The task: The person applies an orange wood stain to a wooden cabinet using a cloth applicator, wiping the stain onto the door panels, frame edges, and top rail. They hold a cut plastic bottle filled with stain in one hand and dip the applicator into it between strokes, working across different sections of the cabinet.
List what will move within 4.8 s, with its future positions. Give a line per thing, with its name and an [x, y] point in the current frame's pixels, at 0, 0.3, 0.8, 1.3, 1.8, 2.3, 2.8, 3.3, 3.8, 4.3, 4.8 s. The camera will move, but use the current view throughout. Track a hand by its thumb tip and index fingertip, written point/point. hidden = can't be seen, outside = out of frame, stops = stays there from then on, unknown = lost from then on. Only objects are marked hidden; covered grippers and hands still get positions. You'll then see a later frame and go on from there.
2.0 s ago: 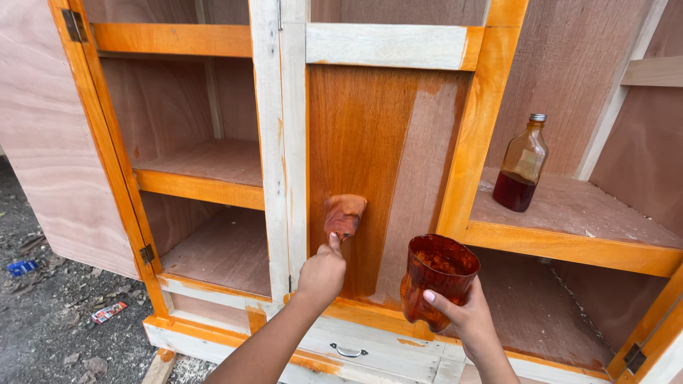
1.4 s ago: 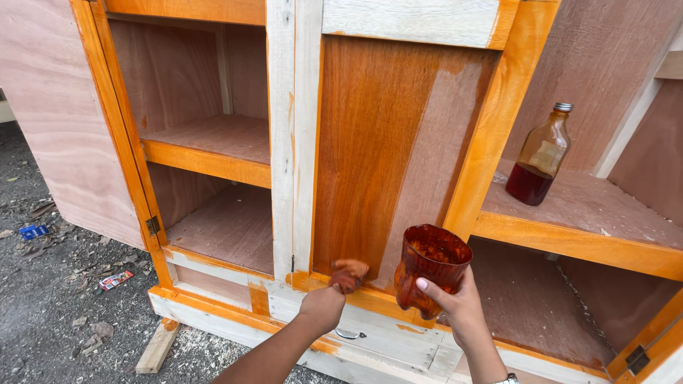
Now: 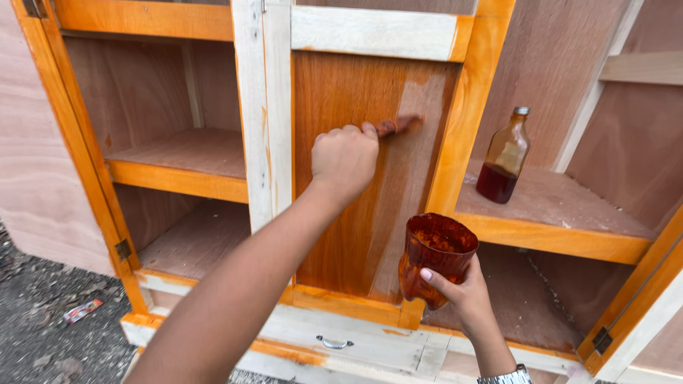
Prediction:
cloth-wrapped brush applicator: [392, 127] [384, 191] [401, 130] [396, 173] [423, 102] [423, 127] [393, 247] [414, 109] [381, 264] [376, 291] [456, 359]
cut plastic bottle of stain: [437, 259] [452, 250] [456, 246] [462, 255] [480, 257] [474, 284] [484, 292] [496, 282] [457, 304] [465, 330] [454, 356]
left hand: [362, 147]/[363, 137] [368, 239]/[367, 201] [396, 183]/[387, 148] [398, 221]/[387, 189] [421, 147]/[409, 121] [432, 169]/[419, 140] [394, 292]/[385, 259] [417, 138]/[409, 143] [381, 302]/[371, 273] [355, 315]/[357, 311] [436, 349]/[425, 341]
right hand: [426, 272]/[447, 241] [443, 262]/[464, 231] [446, 258]/[468, 229] [453, 267]/[473, 239] [469, 267]/[490, 240] [463, 293]/[491, 268] [475, 301]/[496, 269] [488, 294]/[504, 262] [450, 317]/[467, 289] [456, 349]/[477, 311] outside/[473, 328]

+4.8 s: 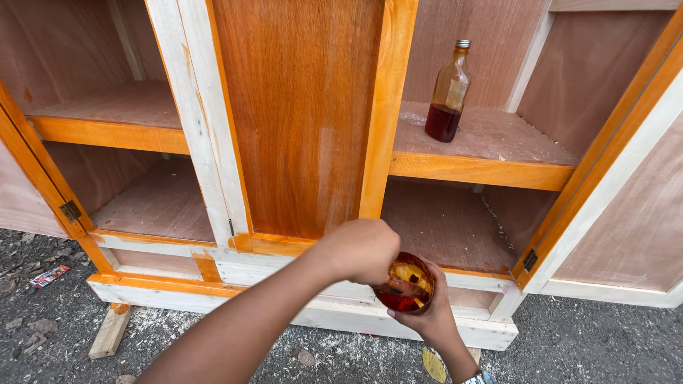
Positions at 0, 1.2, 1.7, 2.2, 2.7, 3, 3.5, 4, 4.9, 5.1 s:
cloth-wrapped brush applicator: [398, 285] [343, 153] [359, 33] [347, 174] [343, 237] [342, 246] [343, 247] [342, 179] [331, 154] [326, 215]
cut plastic bottle of stain: [406, 286] [395, 273] [411, 255] [402, 261] [404, 273] [404, 271] [420, 282] [415, 268] [390, 247] [387, 253]
left hand: [380, 279]/[372, 273] [336, 202]/[334, 174] [359, 74]/[352, 55] [346, 220]/[342, 188] [343, 272]/[341, 254] [340, 267]/[345, 265] [339, 235]/[340, 237] [344, 172]/[332, 159] [323, 205]/[323, 172] [317, 254]/[318, 226]
right hand: [389, 312]/[424, 261] [383, 289]/[407, 251] [399, 272]/[427, 233] [389, 278]/[417, 245] [390, 290]/[417, 259] [391, 289]/[418, 257] [405, 297]/[434, 264] [401, 285]/[429, 254] [375, 265]/[403, 232] [374, 271]/[400, 237]

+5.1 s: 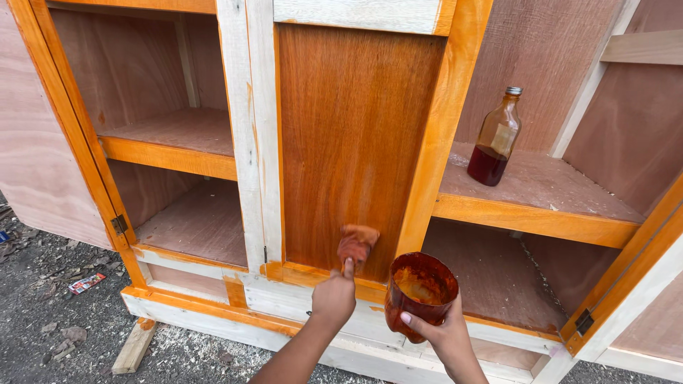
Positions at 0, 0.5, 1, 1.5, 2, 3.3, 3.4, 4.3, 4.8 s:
cloth-wrapped brush applicator: [355, 247] [360, 263] [380, 82] [355, 234] [374, 86] [354, 56] [354, 77] [331, 274] [309, 266]
cut plastic bottle of stain: [419, 295] [428, 304] [432, 286] [431, 295] [433, 268] [426, 271] [422, 270] [416, 273] [401, 285]
left hand: [344, 288]/[347, 258] [372, 265]/[348, 254] [365, 109]/[364, 99] [352, 269]/[350, 244] [370, 137]/[368, 108] [340, 86]/[341, 70] [346, 115]/[343, 96] [319, 281]/[317, 278] [314, 267]/[313, 269]
right hand: [405, 314]/[434, 279] [412, 322]/[444, 286] [416, 306]/[449, 266] [416, 314]/[447, 275] [418, 289]/[450, 256] [410, 289]/[443, 256] [406, 289]/[439, 255] [401, 292]/[432, 256] [386, 301]/[419, 264]

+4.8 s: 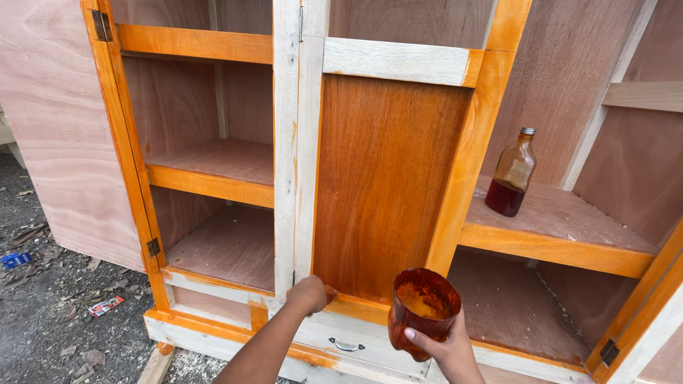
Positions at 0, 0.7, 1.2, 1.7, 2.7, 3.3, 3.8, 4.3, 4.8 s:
cloth-wrapped brush applicator: [328, 292] [343, 148] [337, 86] [342, 153] [344, 246] [361, 134] [359, 302] [437, 133] [429, 191]
cut plastic bottle of stain: [423, 313] [415, 289] [420, 286] [410, 293] [432, 297] [439, 293] [450, 306] [489, 303] [482, 307]
left hand: [333, 294]/[331, 295] [326, 145]/[325, 148] [326, 101]/[323, 83] [334, 181]/[332, 165] [338, 226]/[339, 231] [353, 163]/[350, 155] [351, 310]/[352, 306] [424, 153]/[423, 158] [412, 222]/[409, 218]
right hand: [409, 328]/[439, 291] [401, 307]/[431, 268] [405, 304]/[434, 265] [396, 311]/[424, 278] [417, 314]/[449, 278] [423, 310]/[455, 278] [435, 323]/[465, 292] [473, 320]/[506, 290] [467, 325]/[500, 298]

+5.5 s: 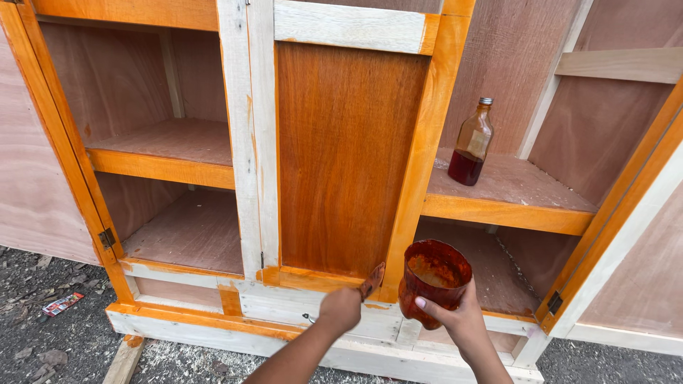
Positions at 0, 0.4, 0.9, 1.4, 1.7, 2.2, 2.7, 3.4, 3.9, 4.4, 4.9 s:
cloth-wrapped brush applicator: [370, 283] [367, 260] [399, 75] [362, 239] [370, 313] [379, 291] [397, 211] [413, 64] [381, 311] [414, 133] [432, 246]
cut plastic bottle of stain: [433, 283] [442, 289] [435, 273] [452, 299] [458, 301] [464, 315] [455, 283] [474, 257] [470, 286] [474, 255] [436, 265]
left hand: [351, 306]/[353, 305] [351, 260]/[348, 262] [373, 88]/[372, 92] [356, 277]/[354, 245] [355, 327]/[355, 325] [357, 293]/[356, 295] [387, 207]/[377, 211] [394, 124]/[392, 79] [377, 329]/[377, 305] [416, 126]/[378, 120] [400, 230]/[403, 221]
right hand: [420, 300]/[447, 268] [427, 303]/[455, 273] [421, 289]/[449, 255] [438, 311]/[465, 287] [445, 313]/[470, 286] [452, 327]/[478, 303] [443, 298]/[469, 266] [461, 270]/[489, 240] [459, 299]/[483, 268] [463, 269]/[489, 235] [422, 283]/[453, 247]

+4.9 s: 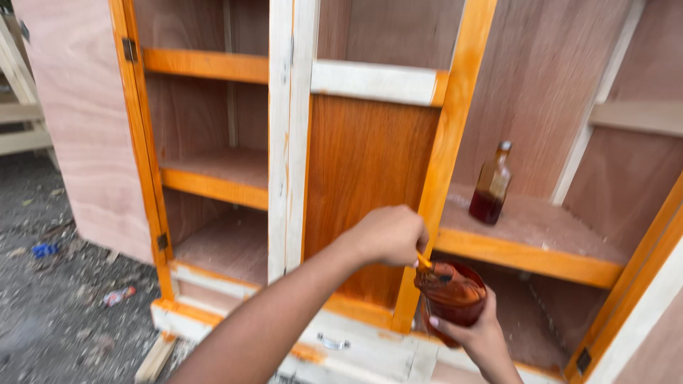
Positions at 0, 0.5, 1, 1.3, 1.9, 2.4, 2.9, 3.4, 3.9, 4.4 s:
cloth-wrapped brush applicator: [442, 279] [395, 335] [365, 333] [343, 311] [273, 314] [278, 318] [293, 333] [291, 335] [273, 318] [275, 325]
cut plastic bottle of stain: [452, 303] [400, 336] [361, 342] [357, 340] [334, 352] outside outside outside outside [371, 381]
left hand: [411, 260]/[415, 252] [396, 321]/[391, 310] [362, 350]/[361, 334] [335, 317]/[331, 304] [244, 321]/[249, 322] [267, 330]/[266, 329] [278, 345]/[281, 347] [273, 344]/[275, 345] [259, 313]/[258, 312] [271, 326]/[270, 326]
right hand: [437, 320]/[473, 286] [382, 357]/[417, 310] [349, 371]/[369, 319] [348, 361]/[366, 318] [319, 361]/[351, 339] outside/[391, 377] outside/[399, 373] outside/[400, 372] outside/[398, 371] outside/[393, 368]

